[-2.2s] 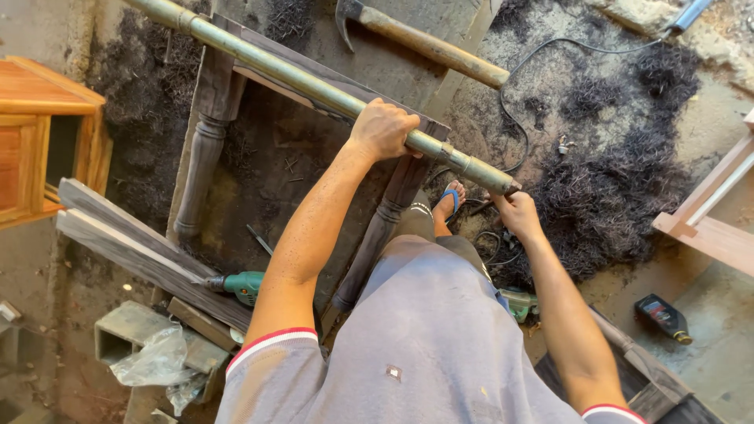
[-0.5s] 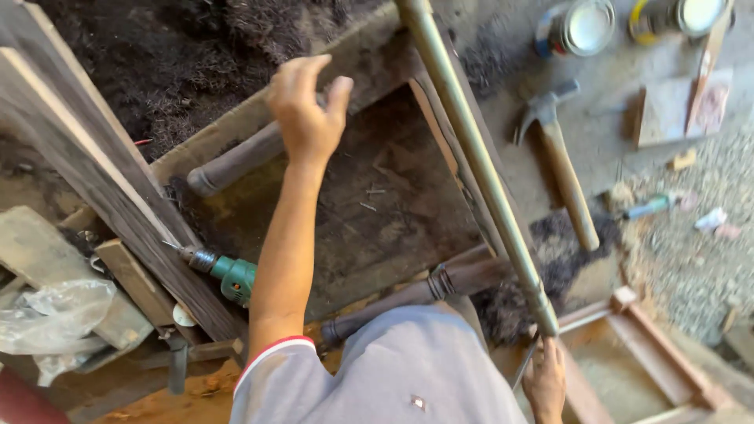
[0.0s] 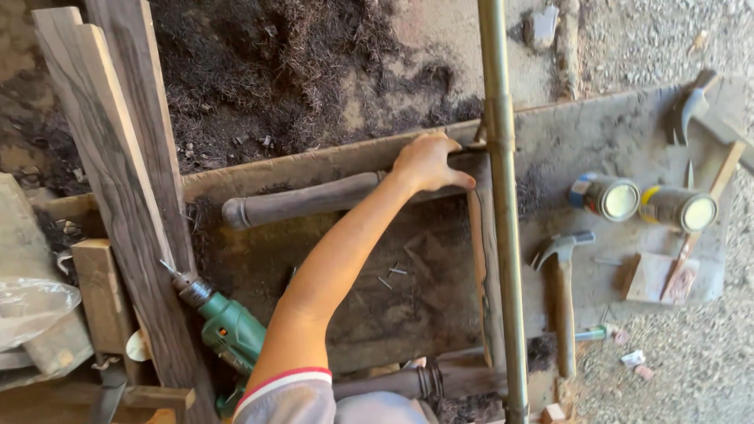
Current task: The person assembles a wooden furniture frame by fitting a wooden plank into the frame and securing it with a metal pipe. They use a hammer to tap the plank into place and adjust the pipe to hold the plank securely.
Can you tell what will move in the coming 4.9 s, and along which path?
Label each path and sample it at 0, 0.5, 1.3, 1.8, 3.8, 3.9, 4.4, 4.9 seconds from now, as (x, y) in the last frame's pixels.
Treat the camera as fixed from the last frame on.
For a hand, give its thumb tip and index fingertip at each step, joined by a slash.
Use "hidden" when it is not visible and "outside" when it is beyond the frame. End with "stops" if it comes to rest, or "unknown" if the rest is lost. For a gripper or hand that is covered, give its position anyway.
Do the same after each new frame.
long metal pipe clamp: (504, 200) (502, 193) (488, 169) (493, 188) (490, 222) (502, 224) (487, 195) (512, 203)
left hand: (476, 189)/(455, 145) (474, 199)/(458, 151) (474, 191)/(472, 135) (484, 189)/(453, 160) (484, 181)/(456, 142) (498, 182)/(465, 150) (536, 218)/(510, 211) (513, 318)/(540, 292)

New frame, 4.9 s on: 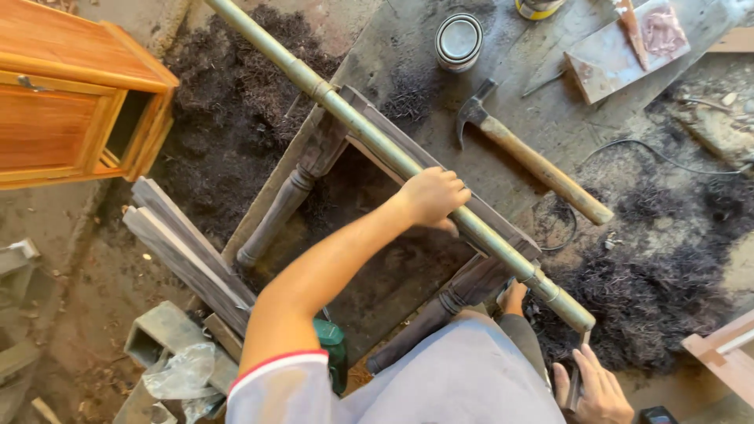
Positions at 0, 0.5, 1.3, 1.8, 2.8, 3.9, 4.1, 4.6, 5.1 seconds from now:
long metal pipe clamp: (383, 147) (389, 151) (412, 160) (413, 168) (425, 164) (350, 126) (402, 81) (289, 93) (306, 81)
left hand: (455, 233)/(459, 195) (461, 228)/(454, 208) (459, 229)/(450, 208) (458, 230)/(447, 210) (458, 212)/(453, 217) (459, 183)/(437, 162) (439, 116)/(407, 93) (279, 102)/(305, 113) (294, 82)/(314, 94)
right hand: (560, 364)/(579, 352) (642, 330)/(626, 328) (688, 321)/(639, 318) (652, 298)/(700, 291) (667, 292)/(720, 283) (564, 295)/(561, 291) (506, 300)/(529, 302) (553, 284)/(588, 278) (560, 290)/(591, 285)

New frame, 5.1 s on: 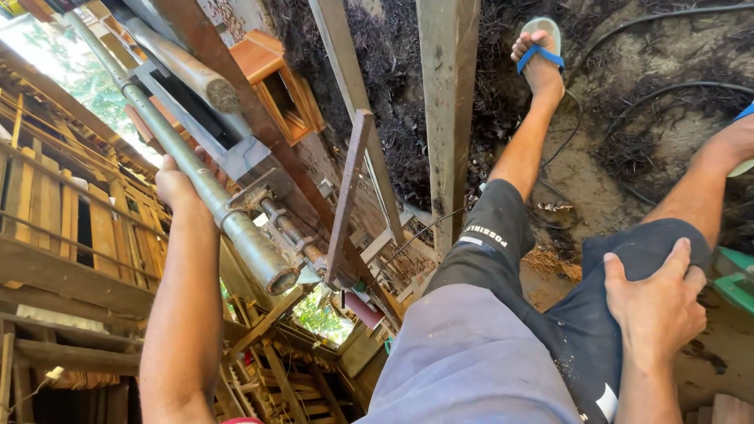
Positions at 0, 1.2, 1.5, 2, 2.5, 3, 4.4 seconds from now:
long metal pipe clamp: (177, 147) (310, 183) (289, 198) (306, 163) (274, 137) (301, 104) (283, 126)
left hand: (165, 157)/(193, 150) (346, 285)/(327, 260) (358, 272)/(340, 258) (381, 272)/(373, 263) (220, 150)/(226, 143) (246, 124)/(249, 118) (220, 144)/(222, 141)
right hand: (608, 261)/(691, 243) (581, 165)/(564, 196) (493, 344)/(482, 349) (423, 354)/(435, 300) (513, 321)/(535, 295) (587, 313)/(609, 279) (549, 324)/(576, 312)

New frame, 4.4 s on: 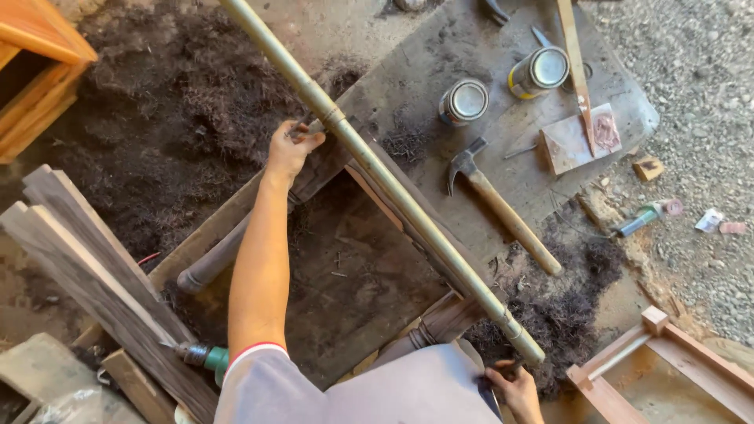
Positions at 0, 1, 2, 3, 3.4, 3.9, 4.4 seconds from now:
long metal pipe clamp: (371, 165) (391, 202) (373, 173) (391, 174) (386, 172) (368, 165) (356, 163)
left hand: (321, 136)/(305, 131) (310, 142)/(301, 138) (310, 143)/(289, 143) (321, 132)/(298, 139) (335, 136)/(315, 152) (332, 140)/(315, 146) (316, 139)/(313, 145)
right hand: (488, 370)/(493, 365) (458, 416)/(464, 405) (508, 338)/(520, 322) (521, 335)/(531, 318) (519, 334)/(527, 318) (512, 343)/(520, 324) (515, 350)/(518, 330)

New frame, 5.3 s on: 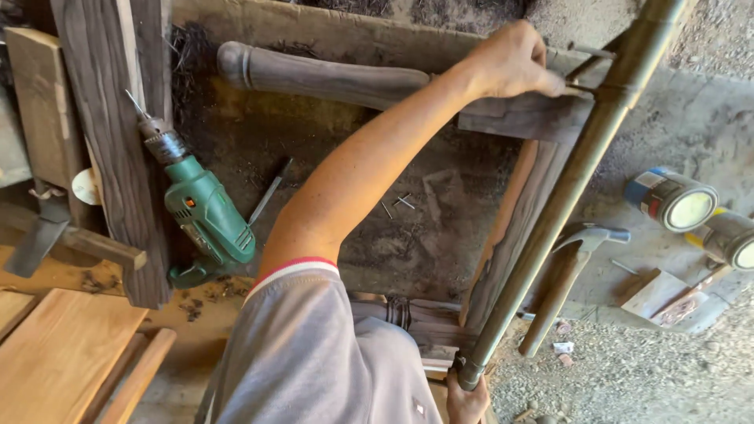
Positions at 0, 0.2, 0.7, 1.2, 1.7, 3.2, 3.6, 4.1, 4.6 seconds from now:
long metal pipe clamp: (577, 177) (578, 166) (564, 167) (534, 179) (532, 182) (526, 166) (537, 145) (556, 160) (609, 114)
left hand: (552, 93)/(528, 87) (550, 90)/(532, 83) (549, 92)/(527, 84) (541, 74)/(527, 67) (551, 68)/(532, 59) (565, 57)/(548, 48) (577, 47)/(555, 36) (588, 139)/(585, 122) (508, 242)/(534, 242)
right hand: (452, 370)/(465, 360) (454, 374)/(468, 360) (456, 370)/(469, 362) (454, 355)/(471, 351) (460, 352)/(472, 345) (455, 340)/(474, 334) (460, 335)/(476, 329) (468, 332)/(482, 326) (474, 313)/(504, 328)

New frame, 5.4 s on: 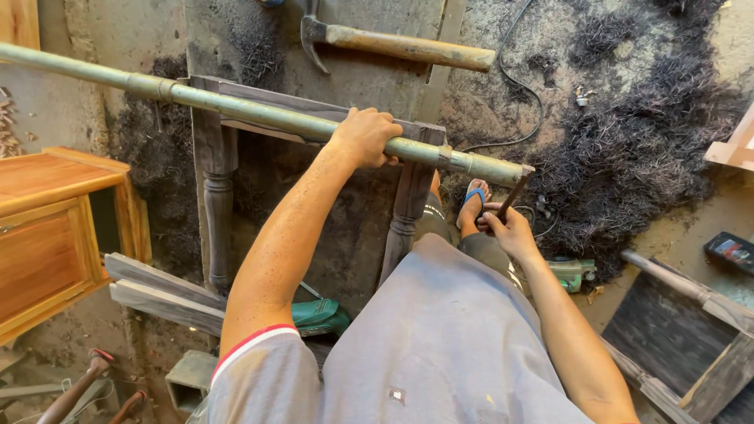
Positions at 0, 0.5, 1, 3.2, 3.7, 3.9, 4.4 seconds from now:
long metal pipe clamp: (259, 114) (267, 118) (300, 110) (346, 25) (335, 67) (301, 106) (266, 108)
left hand: (390, 162)/(390, 141) (393, 165)/(391, 142) (406, 165)/(400, 147) (509, 133)/(512, 130) (481, 152)/(483, 150) (460, 154)/(463, 155) (437, 155)/(434, 150)
right hand: (486, 216)/(485, 205) (516, 239)/(517, 210) (519, 246)/(533, 216) unknown

